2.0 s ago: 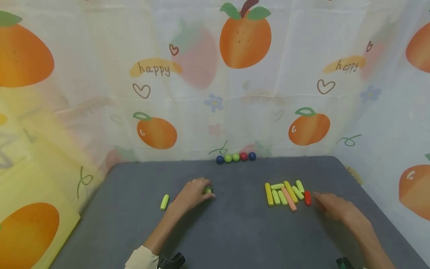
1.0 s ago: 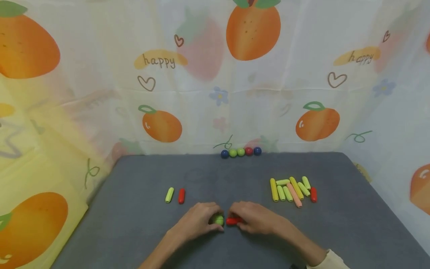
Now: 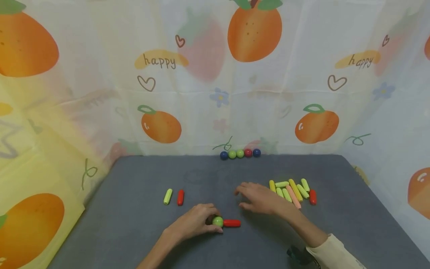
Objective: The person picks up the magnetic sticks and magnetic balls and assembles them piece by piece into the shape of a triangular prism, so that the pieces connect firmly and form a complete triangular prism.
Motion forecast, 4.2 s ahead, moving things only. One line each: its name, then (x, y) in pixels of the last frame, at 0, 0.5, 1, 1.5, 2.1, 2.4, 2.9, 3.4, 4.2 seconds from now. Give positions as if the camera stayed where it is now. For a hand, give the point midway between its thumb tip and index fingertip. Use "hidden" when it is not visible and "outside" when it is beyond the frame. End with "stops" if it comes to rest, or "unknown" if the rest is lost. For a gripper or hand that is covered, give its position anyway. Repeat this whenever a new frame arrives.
dark blue magnetic ball: (257, 152) (257, 152) (256, 155) (252, 180) (245, 218) (245, 217) (244, 216) (244, 215) (248, 217)
right hand: (234, 199) (253, 152) (253, 156) (248, 189) (236, 222) (236, 223) (236, 222) (238, 220) (283, 185)

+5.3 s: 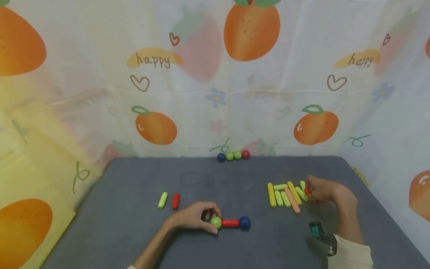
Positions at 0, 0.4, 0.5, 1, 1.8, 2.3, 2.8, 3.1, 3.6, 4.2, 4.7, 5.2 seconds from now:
red magnetic stick: (308, 192) (291, 191) (285, 192) (271, 196) (245, 207) (241, 206) (242, 213) stops
red magnetic ball: (246, 155) (246, 155) (246, 155) (246, 155) (246, 155) (246, 155) (246, 155) (246, 155) (246, 159) (244, 177) (240, 200) (240, 197)
right hand: (306, 195) (285, 194) (279, 194) (264, 195) (238, 203) (234, 201) (237, 191) (240, 158) (246, 160) (238, 180) (232, 206) (232, 204)

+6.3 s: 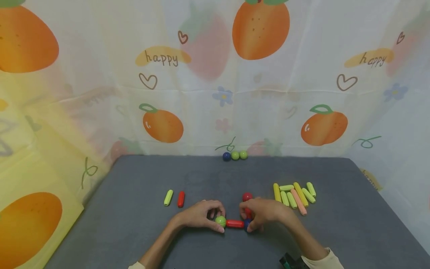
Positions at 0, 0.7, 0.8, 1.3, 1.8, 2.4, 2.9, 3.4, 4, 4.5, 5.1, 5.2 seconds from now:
red magnetic stick: (249, 211) (249, 211) (249, 211) (249, 212) (248, 208) (241, 208) stops
red magnetic ball: (247, 197) (247, 197) (247, 197) (247, 197) (247, 198) (235, 198) stops
red magnetic stick: (181, 199) (203, 202) (206, 203) (222, 205) (226, 205) (230, 207) stops
left hand: (220, 223) (188, 196) (186, 196) (221, 203) (223, 205) (226, 208) (228, 209) (221, 219) stops
right hand: (242, 225) (243, 225) (243, 226) (242, 225) (242, 214) (242, 215) (241, 213) (241, 212) (244, 209) (268, 193) (281, 198) (281, 198)

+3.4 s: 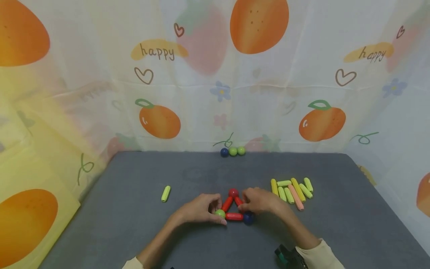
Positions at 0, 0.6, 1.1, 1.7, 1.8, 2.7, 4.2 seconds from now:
short light green magnetic stick: (282, 194) (282, 194) (282, 194) (282, 194) (281, 195) (248, 190) (222, 207)
right hand: (239, 208) (242, 205) (266, 190) (278, 194) (278, 194) (246, 193) (216, 208)

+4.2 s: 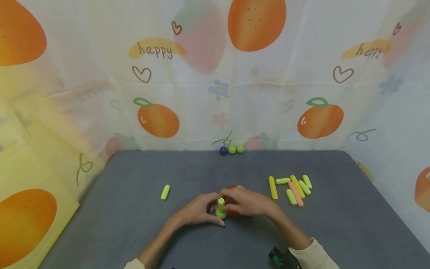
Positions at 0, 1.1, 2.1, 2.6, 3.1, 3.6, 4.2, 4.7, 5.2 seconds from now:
short light green magnetic stick: (291, 197) (291, 197) (282, 192) (253, 200) (251, 205) stops
green magnetic ball: (240, 149) (240, 149) (240, 149) (240, 149) (240, 149) (240, 149) (240, 149) (247, 159) (251, 176)
right hand: (215, 207) (288, 197) (280, 196) (248, 200) (246, 208) (245, 208) (239, 155) (243, 160) (243, 181)

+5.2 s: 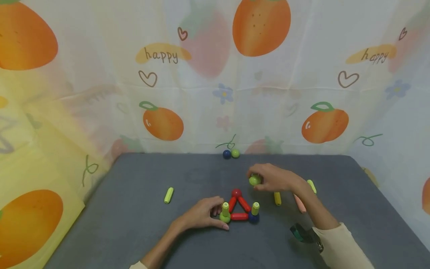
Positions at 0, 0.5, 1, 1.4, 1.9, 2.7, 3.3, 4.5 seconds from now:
green magnetic ball: (255, 180) (257, 200) stops
green magnetic ball: (235, 153) (235, 153) (235, 153) (235, 153) (239, 161) (240, 174) (227, 198) (226, 199)
left hand: (220, 220) (220, 220) (219, 220) (226, 173) (233, 161) (241, 178) (229, 202) (224, 212)
right hand: (247, 185) (250, 206) (250, 221) (247, 220) (249, 221) (248, 221) (246, 221) (250, 218)

